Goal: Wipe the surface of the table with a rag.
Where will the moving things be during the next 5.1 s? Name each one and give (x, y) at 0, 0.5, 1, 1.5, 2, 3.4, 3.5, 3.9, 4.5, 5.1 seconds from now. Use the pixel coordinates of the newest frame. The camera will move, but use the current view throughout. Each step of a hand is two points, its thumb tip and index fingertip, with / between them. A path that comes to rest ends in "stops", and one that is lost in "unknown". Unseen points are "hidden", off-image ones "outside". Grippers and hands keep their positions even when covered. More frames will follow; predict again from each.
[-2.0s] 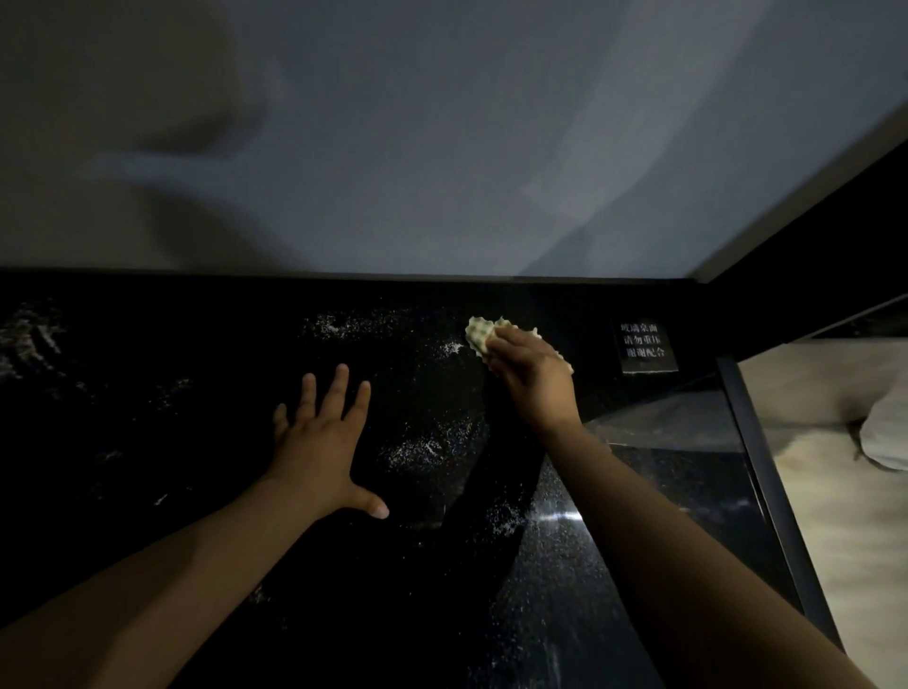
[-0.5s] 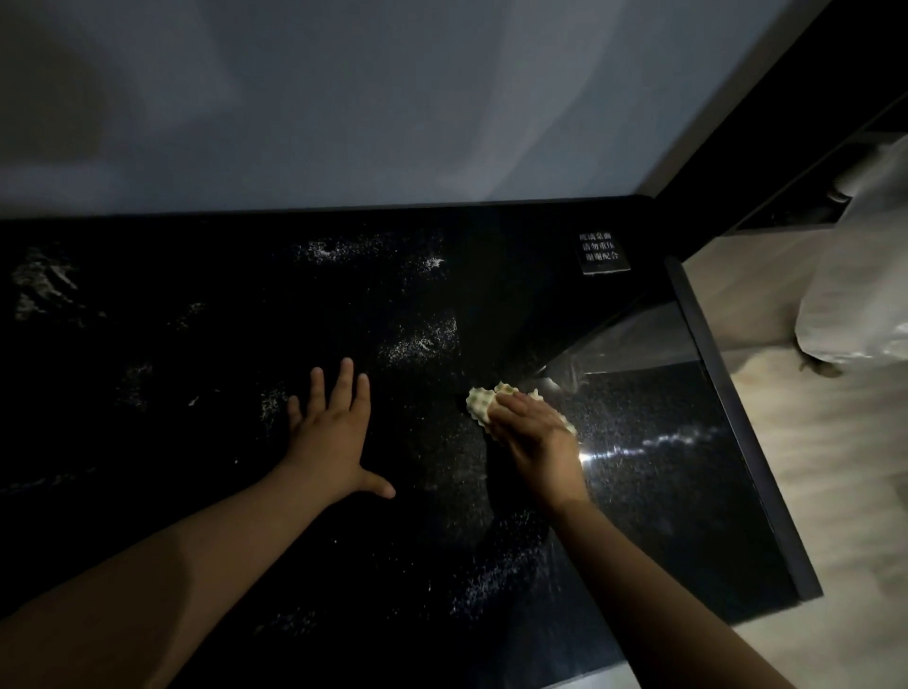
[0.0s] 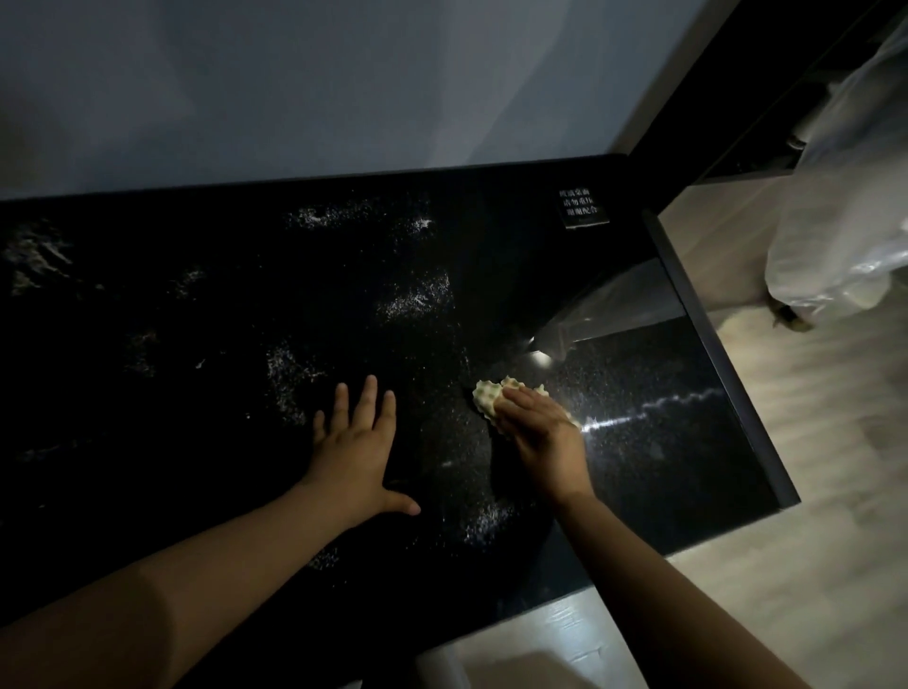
pale yellow checkered rag: (508, 402) (518, 455) (539, 552) (552, 641) (518, 469) (393, 161) (391, 168) (399, 183) (409, 226) (420, 266)
left hand: (421, 508)/(388, 388) (409, 512)/(389, 392) (409, 515)/(389, 395) (417, 546)/(389, 449) (379, 483)/(348, 394) (357, 351)/(315, 261) (356, 352)/(315, 263) (357, 350)/(314, 262) (358, 351)/(315, 260) (362, 353)/(324, 274)
right hand: (499, 423)/(493, 402) (508, 479)/(502, 455) (529, 572)/(522, 549) (565, 649)/(549, 657) (532, 490)/(523, 463) (405, 161)/(401, 149) (396, 173)/(392, 161) (398, 200)/(392, 184) (406, 247)/(399, 230) (416, 285)/(408, 267)

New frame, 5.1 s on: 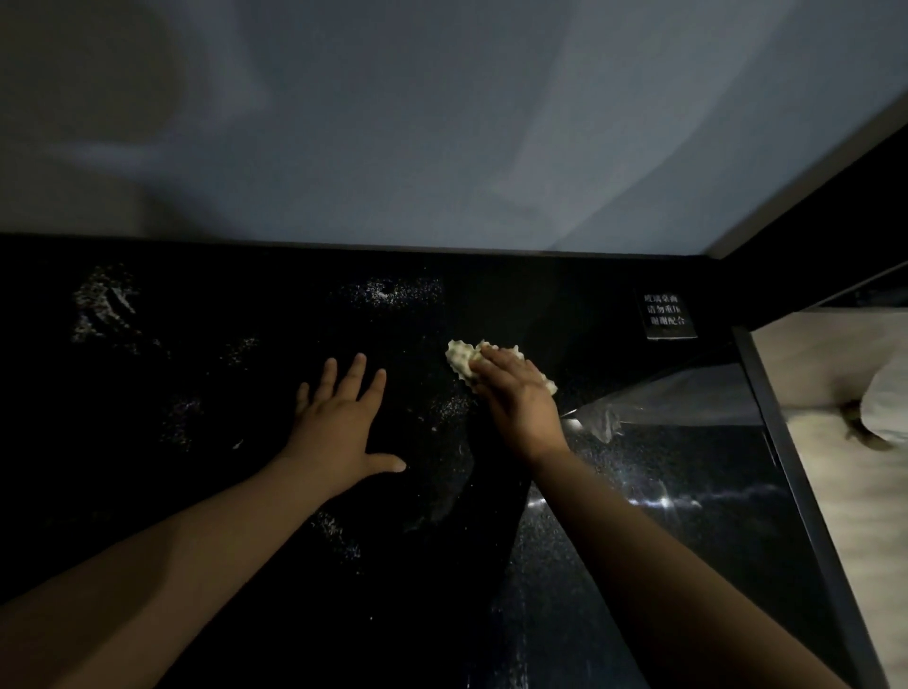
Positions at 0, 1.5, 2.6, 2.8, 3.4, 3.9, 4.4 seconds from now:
pale yellow checkered rag: (484, 364) (493, 485) (498, 574) (500, 597) outside outside outside
left hand: (407, 460)/(382, 362) (392, 565)/(381, 430) (417, 640)/(405, 503) outside/(405, 570) outside/(394, 585) outside/(384, 614) outside
right hand: (477, 384)/(470, 361) (482, 510)/(478, 477) (485, 601)/(480, 564) (487, 627)/(482, 587) outside outside outside

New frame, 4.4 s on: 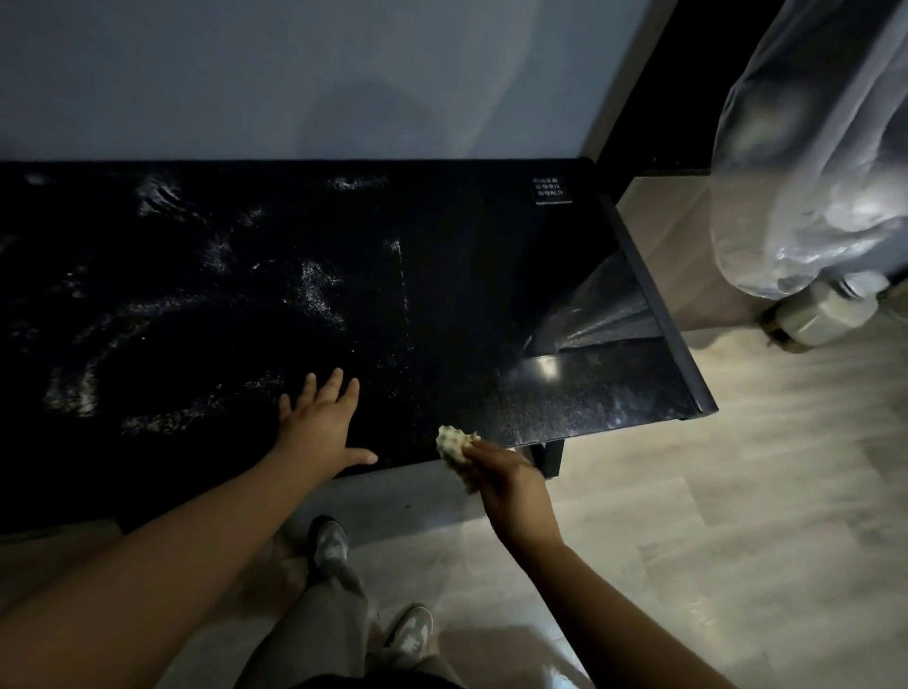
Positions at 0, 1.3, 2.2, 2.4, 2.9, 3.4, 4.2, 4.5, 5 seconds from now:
pale yellow checkered rag: (460, 453) (378, 172) (363, 152) (366, 157) (370, 175) (372, 192) (380, 248) (382, 268) (382, 294)
left hand: (379, 450)/(354, 370) (294, 246)/(281, 214) (313, 274)/(295, 204) (312, 275)/(296, 207) (312, 274)/(296, 207) (311, 274)/(296, 207) (311, 292)/(294, 234) (309, 328)/(295, 257) (295, 361)/(281, 281)
right hand: (473, 471)/(458, 447) (387, 179)/(391, 165) (368, 153)/(367, 148) (366, 163)/(365, 155) (365, 183)/(364, 177) (366, 199)/(365, 193) (372, 259)/(369, 248) (372, 279)/(369, 267) (373, 305)/(370, 291)

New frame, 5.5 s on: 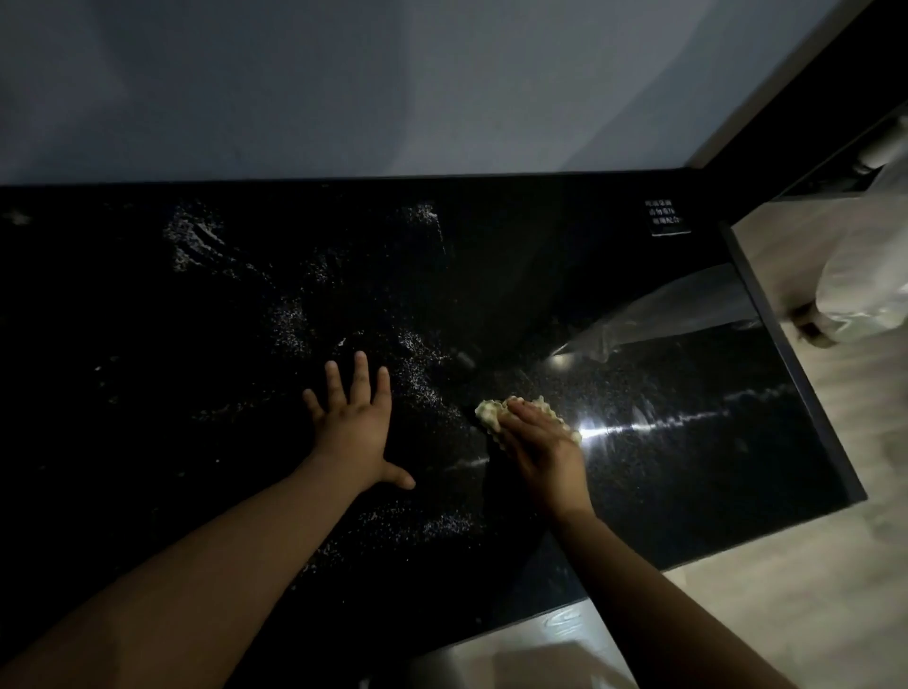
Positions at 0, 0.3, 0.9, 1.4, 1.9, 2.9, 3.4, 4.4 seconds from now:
pale yellow checkered rag: (512, 420) (517, 439) (536, 506) (554, 560) (576, 669) (465, 371) (430, 241) (402, 174)
left hand: (414, 482)/(380, 365) (413, 482)/(380, 365) (442, 522)/(402, 410) (459, 602)/(420, 474) (475, 652)/(429, 511) (306, 468)/(263, 369) (306, 372)/(280, 291) (355, 342)/(317, 253)
right hand: (501, 438)/(496, 417) (507, 459)/(502, 435) (523, 530)/(519, 501) (543, 582)/(536, 553) (583, 669)/(566, 667) (484, 397)/(487, 359) (449, 258)/(454, 231) (403, 186)/(397, 167)

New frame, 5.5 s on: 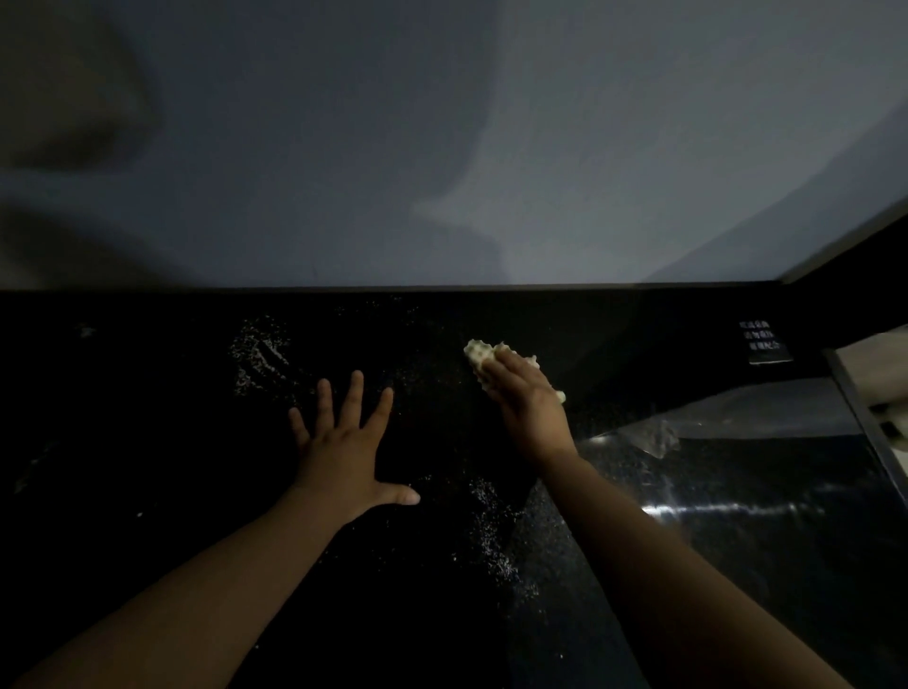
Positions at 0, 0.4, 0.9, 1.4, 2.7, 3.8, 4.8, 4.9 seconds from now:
pale yellow checkered rag: (499, 368) (509, 412) (517, 476) (530, 546) outside outside (463, 431) (458, 381)
left hand: (421, 495)/(387, 384) (417, 511)/(385, 400) (407, 644)/(402, 500) (395, 666)/(394, 513) outside outside (311, 575)/(300, 462) (323, 553)/(307, 439)
right hand: (489, 391)/(484, 362) (497, 438)/(492, 403) (504, 504)/(500, 465) (513, 576)/(511, 532) outside outside (480, 464)/(488, 433) (475, 410)/(479, 382)

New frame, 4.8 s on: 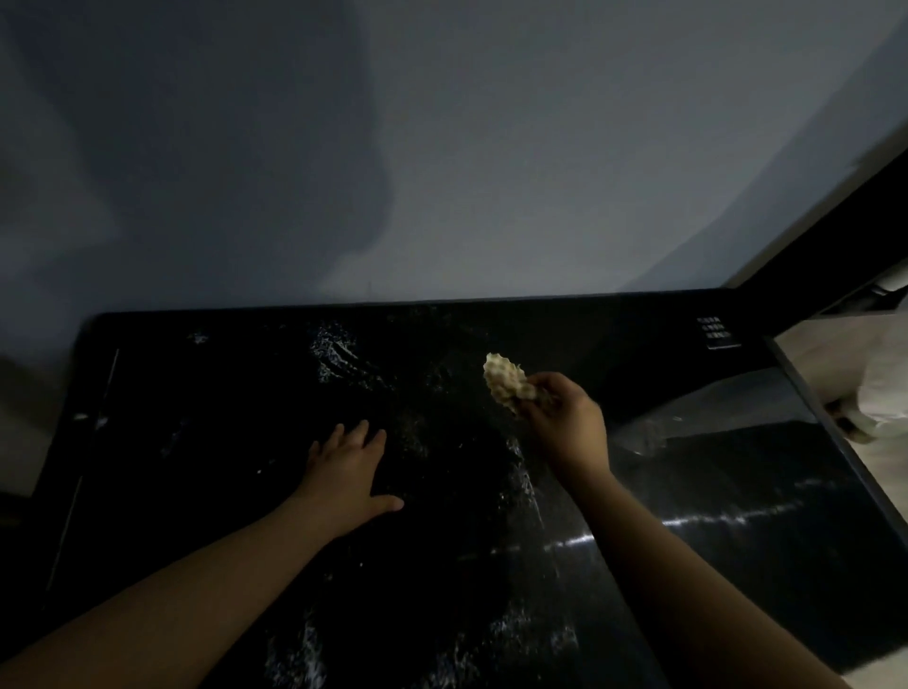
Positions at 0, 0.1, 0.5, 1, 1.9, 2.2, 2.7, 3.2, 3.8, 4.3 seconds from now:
pale yellow checkered rag: (508, 384) (498, 353) (469, 300) (460, 303) (475, 357) (479, 370) (488, 405) (499, 438) (508, 475) (519, 513)
left hand: (405, 497)/(382, 423) (410, 484)/(385, 407) (421, 468)/(392, 378) (419, 470)/(390, 380) (421, 469)/(391, 379) (418, 470)/(391, 380) (427, 479)/(405, 399) (427, 579)/(419, 465) stops
right hand: (523, 405)/(526, 384) (513, 372)/(514, 353) (489, 308)/(484, 291) (464, 314)/(463, 303) (475, 370)/(470, 358) (478, 384)/(473, 370) (488, 420)/(483, 404) (496, 457)/(492, 438) (506, 491)/(502, 471) (516, 533)/(511, 511)

